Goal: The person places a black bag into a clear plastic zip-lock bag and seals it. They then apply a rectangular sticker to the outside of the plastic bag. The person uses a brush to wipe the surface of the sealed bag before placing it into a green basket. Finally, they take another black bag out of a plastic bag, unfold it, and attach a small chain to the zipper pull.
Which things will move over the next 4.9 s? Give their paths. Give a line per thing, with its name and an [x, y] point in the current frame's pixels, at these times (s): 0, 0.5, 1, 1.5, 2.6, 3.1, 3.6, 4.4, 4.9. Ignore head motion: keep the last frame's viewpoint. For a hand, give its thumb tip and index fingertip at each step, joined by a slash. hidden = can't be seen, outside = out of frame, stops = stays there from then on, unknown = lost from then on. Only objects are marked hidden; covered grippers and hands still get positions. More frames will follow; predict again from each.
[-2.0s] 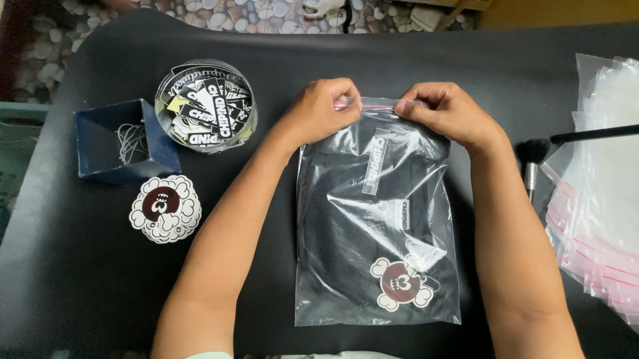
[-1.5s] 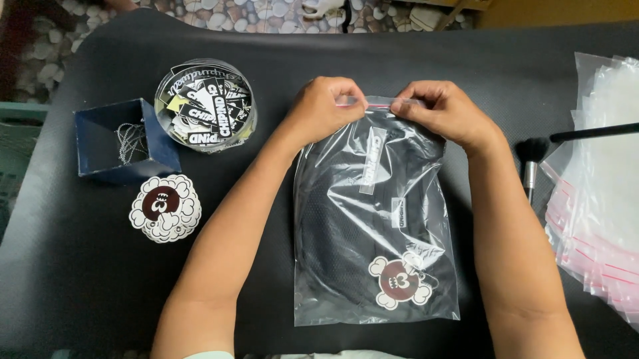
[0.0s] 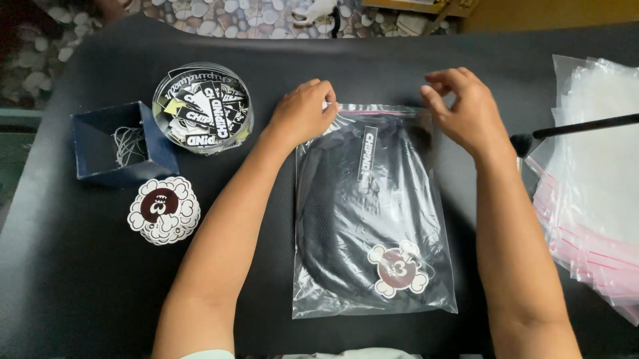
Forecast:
black makeup brush: [521, 155] [520, 184] [528, 224] [407, 332] [468, 343] [509, 288] [381, 289] [421, 353] [538, 227]
left hand: [335, 106]/[328, 105] [425, 169]/[429, 121] [421, 220]/[428, 157] [346, 319]/[348, 284] [301, 306]/[306, 317] [301, 308]/[305, 317] [303, 312]/[305, 318] [302, 313]/[304, 318] [320, 329]/[312, 312]
right hand: [426, 94]/[428, 82] [500, 188]/[520, 175] [522, 199]/[521, 175] [411, 257]/[403, 235] [508, 298]/[499, 290] [522, 265]/[516, 266] [399, 207]/[393, 195] [467, 293]/[449, 281] [528, 226]/[550, 233]

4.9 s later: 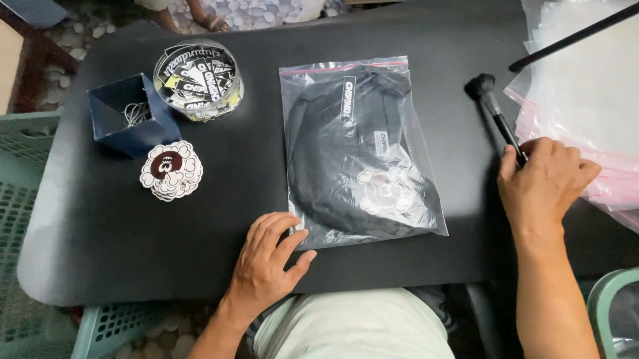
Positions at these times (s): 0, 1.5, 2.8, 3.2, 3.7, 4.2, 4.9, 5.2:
clear zip-lock bag containing a black bag: [356, 152] [360, 179] stops
black makeup brush: [500, 121] [495, 121] [352, 144] [423, 144] [458, 222] [458, 194] [376, 210] [459, 227]
left hand: [314, 250]/[305, 234] [306, 244]/[283, 205] [296, 243]/[288, 205] [292, 247]/[288, 206] [291, 249]/[286, 207] [292, 250]/[286, 208] stops
right hand: [510, 149]/[531, 150] [491, 143]/[512, 127] [379, 167]/[367, 152] [440, 179]/[425, 162] [510, 225]/[493, 218] [516, 175]/[497, 174] [410, 178]/[395, 182] [505, 189]/[489, 199]

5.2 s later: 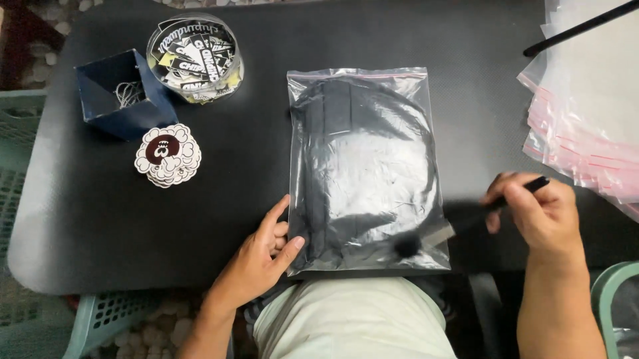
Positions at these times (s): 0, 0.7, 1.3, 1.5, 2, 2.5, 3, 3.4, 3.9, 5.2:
clear zip-lock bag containing a black bag: [363, 170] [363, 170] [363, 170] [363, 170] [363, 170] [371, 171] [405, 138] [378, 152] [366, 155] outside
black makeup brush: [467, 218] [385, 121] [448, 178] [478, 150] [537, 106] [536, 115] stops
left hand: [299, 242]/[288, 197] [299, 243]/[286, 197] [301, 244]/[289, 198] [302, 246]/[288, 199] [291, 231]/[279, 196] [327, 229]/[317, 193] [302, 188]/[336, 164] [308, 184]/[287, 154] [308, 137]/[297, 130] outside
right hand: [520, 181]/[501, 190] [410, 128]/[396, 127] [491, 134]/[469, 141] [529, 141]/[515, 151] [525, 140]/[536, 118] [435, 157]/[428, 147] [356, 99]/[355, 58] [449, 126]/[465, 121] [432, 131]/[440, 125] outside

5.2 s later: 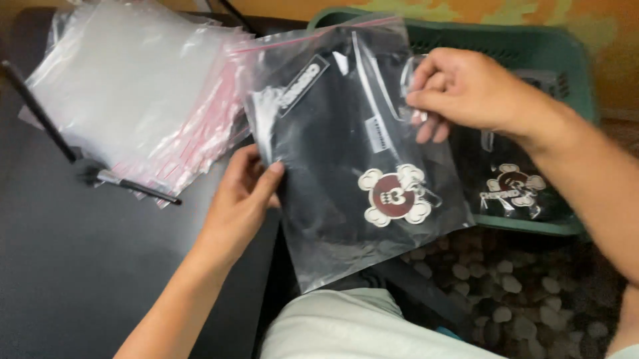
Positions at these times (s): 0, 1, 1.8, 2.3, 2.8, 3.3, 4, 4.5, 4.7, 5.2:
clear zip-lock bag containing a black bag: [349, 150] [494, 144] [498, 144] hidden hidden hidden hidden hidden hidden hidden
left hand: [278, 167]/[278, 154] [498, 207]/[521, 205] [501, 203]/[509, 175] [272, 261]/[280, 241] outside outside outside outside outside outside
right hand: [409, 102]/[413, 100] [470, 107]/[499, 77] [462, 122]/[501, 84] unknown

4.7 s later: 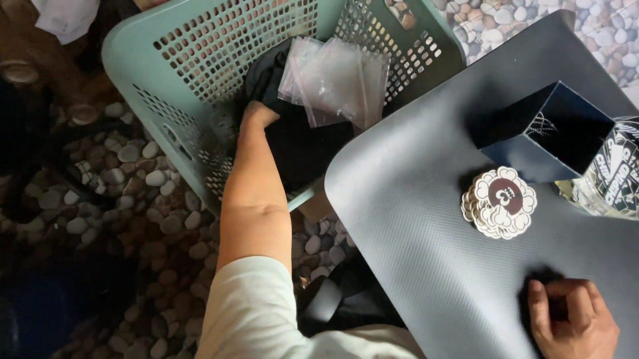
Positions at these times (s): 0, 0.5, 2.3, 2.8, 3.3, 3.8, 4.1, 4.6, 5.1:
black sling bag with strap: [300, 125] [295, 134] outside outside outside outside outside outside outside
left hand: [283, 120]/[270, 119] [265, 95]/[260, 94] outside outside outside outside outside [607, 338]/[602, 339] [542, 335]/[538, 333]

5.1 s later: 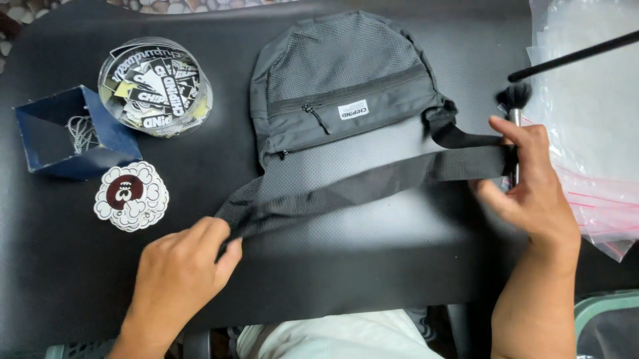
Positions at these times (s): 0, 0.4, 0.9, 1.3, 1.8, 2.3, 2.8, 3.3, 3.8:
black sling bag with strap: [345, 84] [341, 81] [340, 86] [349, 107] [348, 94] [339, 91] [342, 84] stops
left hand: [233, 239]/[215, 249] [153, 201]/[151, 176] [144, 156]/[149, 124] [232, 166]/[236, 125] [245, 133]/[267, 88] [351, 173]/[354, 80] [356, 152]/[345, 95] [274, 89]/[283, 74] [380, 177]/[362, 123]
right hand: [483, 176]/[495, 123] [483, 175]/[459, 137] [416, 199]/[406, 154] [316, 193]/[308, 139] [300, 162]/[322, 153] [309, 164]/[315, 149] [310, 158]/[308, 143] [355, 201]/[365, 166] [391, 172]/[391, 164]

